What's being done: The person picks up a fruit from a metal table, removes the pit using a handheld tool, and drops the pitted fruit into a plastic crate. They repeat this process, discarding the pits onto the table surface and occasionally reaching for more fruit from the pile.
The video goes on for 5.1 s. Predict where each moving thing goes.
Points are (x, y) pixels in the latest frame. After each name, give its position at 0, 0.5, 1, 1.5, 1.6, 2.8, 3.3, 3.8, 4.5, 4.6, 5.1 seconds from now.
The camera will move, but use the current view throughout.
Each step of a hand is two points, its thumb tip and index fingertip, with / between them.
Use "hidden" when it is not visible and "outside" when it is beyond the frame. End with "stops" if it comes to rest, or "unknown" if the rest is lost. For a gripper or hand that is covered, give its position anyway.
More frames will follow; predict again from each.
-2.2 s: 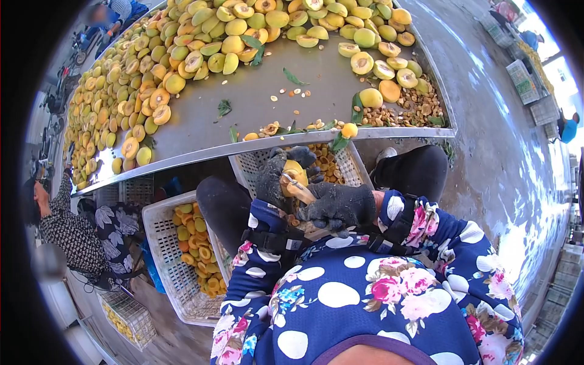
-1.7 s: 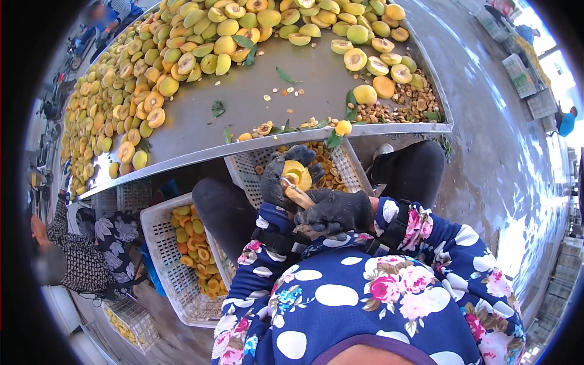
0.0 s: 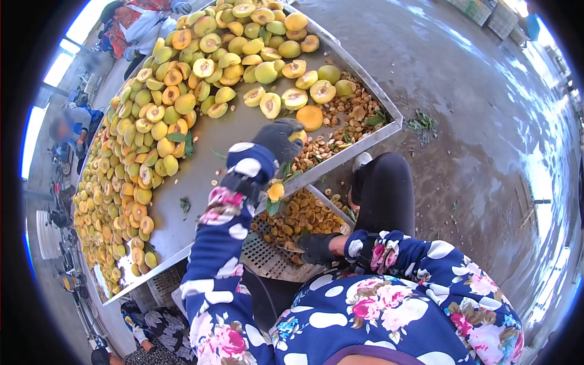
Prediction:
wooden-handled pitting tool: (292, 248) (286, 249) (271, 250) (255, 252) (253, 254) (262, 253) (255, 258) (253, 255) (260, 270) (269, 260) (291, 239)
yellow peach half: (297, 137) (242, 170) (225, 255) (245, 246) (245, 245) (234, 264) (230, 257) (226, 260) (247, 255) (254, 256) hidden
long green leaf: (284, 170) (253, 207) (267, 265) (284, 267) (283, 267) hidden hidden hidden hidden hidden hidden
left hand: (284, 153)/(286, 141) (230, 158)/(255, 143) (207, 233)/(224, 215) (227, 233)/(241, 214) (226, 231)/(240, 213) (236, 240)/(245, 227) (221, 238)/(232, 221) (218, 238)/(236, 223) (240, 233)/(259, 219) (252, 232)/(257, 224) (185, 299)/(187, 298)
right hand: (304, 260)/(302, 250) (301, 263)/(298, 253) (287, 272)/(277, 256) (269, 269)/(256, 255) (261, 270)/(247, 256) (276, 270)/(271, 255) (265, 278)/(260, 265) (277, 280)/(262, 277) (277, 287)/(274, 284) (282, 278)/(280, 275) (301, 252)/(300, 242)

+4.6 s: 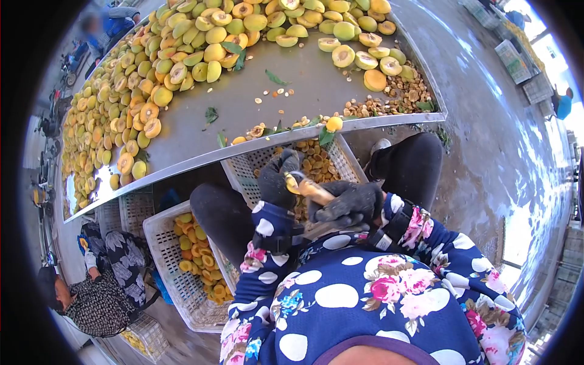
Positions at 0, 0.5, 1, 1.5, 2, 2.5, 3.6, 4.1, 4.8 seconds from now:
wooden-handled pitting tool: (312, 190) (322, 186) (321, 128) (353, 112) (336, 158) (322, 209) (319, 219) (316, 221) (336, 150)
yellow peach half: (343, 56) (343, 56) (343, 56) (343, 56) (343, 56) (343, 56) hidden hidden (290, 123)
pale yellow peach half: (366, 60) (366, 60) (366, 60) (366, 60) (366, 60) (366, 60) (366, 60) (369, 71) (341, 84)
bunch of pit scraps and leaves: (278, 128) (278, 128) (278, 128) (297, 121) (317, 119) (405, 106) stops
left hand: (287, 163)/(293, 157) (165, 225)/(167, 225) (229, 137)/(236, 131) (269, 134)/(276, 135) (296, 108)/(298, 104) (260, 139)/(260, 133) (384, 63)/(382, 54) (374, 69)/(371, 58) (268, 102)/(298, 88)
right hand: (324, 214)/(315, 213) (330, 202)/(328, 193) (335, 139)/(332, 123) (351, 139)/(348, 131) (338, 180)/(334, 168) (343, 214)/(334, 208) (341, 221)/(331, 217) (337, 223)/(327, 220) (346, 177)/(338, 154)

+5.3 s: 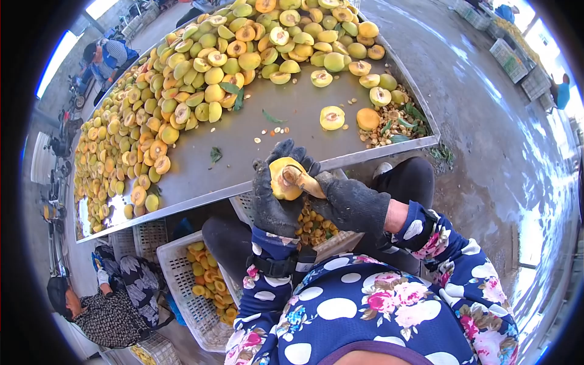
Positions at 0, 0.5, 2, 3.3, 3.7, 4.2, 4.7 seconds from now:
wooden-handled pitting tool: (306, 182) (301, 192) (294, 211) (326, 221) (341, 208) (360, 143) (330, 165)
yellow peach half: (287, 178) (288, 181) (290, 196) hidden hidden hidden hidden
pale yellow peach half: (332, 118) (332, 118) (332, 118) (332, 118) (335, 122) (334, 157) (295, 173)
left hand: (275, 166)/(285, 149) (270, 168)/(282, 155) (275, 181)/(289, 176) (247, 153)/(247, 148) (333, 120)/(328, 113) (336, 158)/(335, 144) (272, 155)/(298, 145)
right hand: (316, 205)/(316, 190) (310, 212)/(302, 195) (302, 234)/(298, 227) (335, 235)/(333, 229) (349, 227)/(345, 217) (344, 162)/(341, 159) (329, 190)/(323, 179)

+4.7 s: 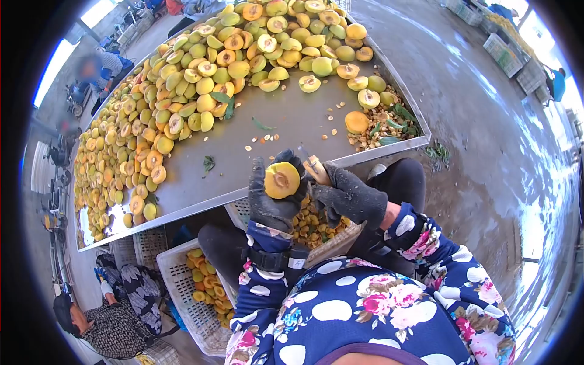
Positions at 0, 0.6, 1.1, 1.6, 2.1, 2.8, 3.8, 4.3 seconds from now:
wooden-handled pitting tool: (316, 170) (288, 191) (289, 201) (291, 207) (288, 217) (290, 220) (311, 241) (309, 239)
pale yellow peach half: (282, 180) (273, 193) (277, 198) (279, 203) (281, 203) (282, 201) hidden hidden
orange peach half: (357, 122) (357, 122) (357, 122) (357, 122) (357, 122) (357, 122) (363, 126) (329, 111)
left hand: (259, 162)/(285, 152) (248, 176)/(276, 164) (275, 183)/(284, 175) (269, 187)/(284, 181) (276, 192)/(286, 185) (263, 183)/(286, 178) (354, 119)/(370, 112) (328, 112)/(333, 106)
right hand: (315, 195)/(310, 184) (300, 208)/(295, 191) (300, 216)/(289, 202) (305, 226)/(299, 212) (301, 237)/(295, 229) (300, 241)/(295, 241) (325, 242)/(319, 236) (323, 244)/(315, 237)

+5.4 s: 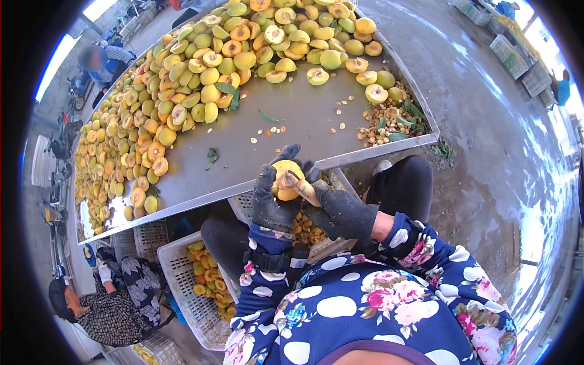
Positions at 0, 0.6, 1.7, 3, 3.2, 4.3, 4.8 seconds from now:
wooden-handled pitting tool: (304, 189) (301, 191) (295, 201) (294, 206) (298, 205) (310, 213) (308, 219)
orange peach half: (287, 180) (289, 183) (287, 190) (289, 189) (292, 188) (178, 228) hidden
left hand: (263, 167)/(291, 151) (271, 167)/(291, 152) (277, 181)/(294, 173) (272, 178)/(294, 168) (276, 175)/(299, 167) (164, 215)/(184, 203) (241, 99)/(248, 100)
right hand: (311, 212)/(311, 194) (312, 213)/(301, 189) (305, 221)/(300, 220) (303, 228)/(294, 229) (303, 221)/(299, 227) (314, 233)/(313, 230) (313, 234)/(317, 235)

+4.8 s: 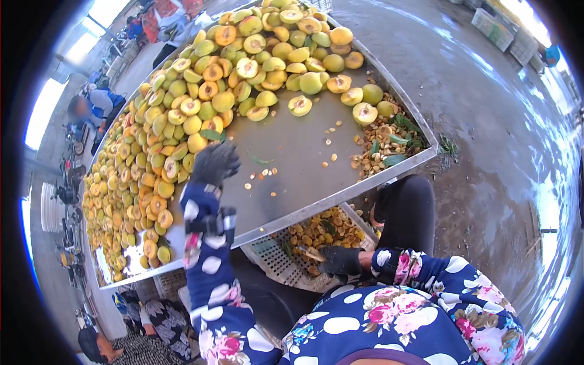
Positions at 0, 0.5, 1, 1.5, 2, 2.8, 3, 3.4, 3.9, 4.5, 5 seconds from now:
wooden-handled pitting tool: (313, 254) (311, 248) (294, 230) (291, 237) (292, 238) (285, 242) (282, 234) (279, 242) (276, 244) (274, 255) (276, 256)
yellow-green peach half: (299, 106) (305, 111) (271, 221) (275, 232) (276, 234) (274, 233) (267, 232) (267, 234) (270, 231) (266, 239) (269, 243)
left hand: (226, 149)/(234, 147) (305, 107)/(309, 101) (240, 210)/(265, 192) (244, 231)/(263, 208) (279, 234)/(277, 220) (263, 230)/(268, 218) (248, 230)/(255, 212) (259, 230)/(262, 218) (256, 227)/(262, 217) (253, 233)/(263, 223) (255, 236)/(269, 224)
right hand: (319, 268)/(324, 267) (323, 265)/(318, 255) (306, 252)/(300, 233) (302, 257)/(296, 245) (306, 260)/(298, 242) (299, 259)/(290, 248) (295, 246)/(290, 239) (297, 259)/(287, 248) (295, 261)/(287, 250) (287, 272)/(286, 268) (289, 271)/(288, 270)

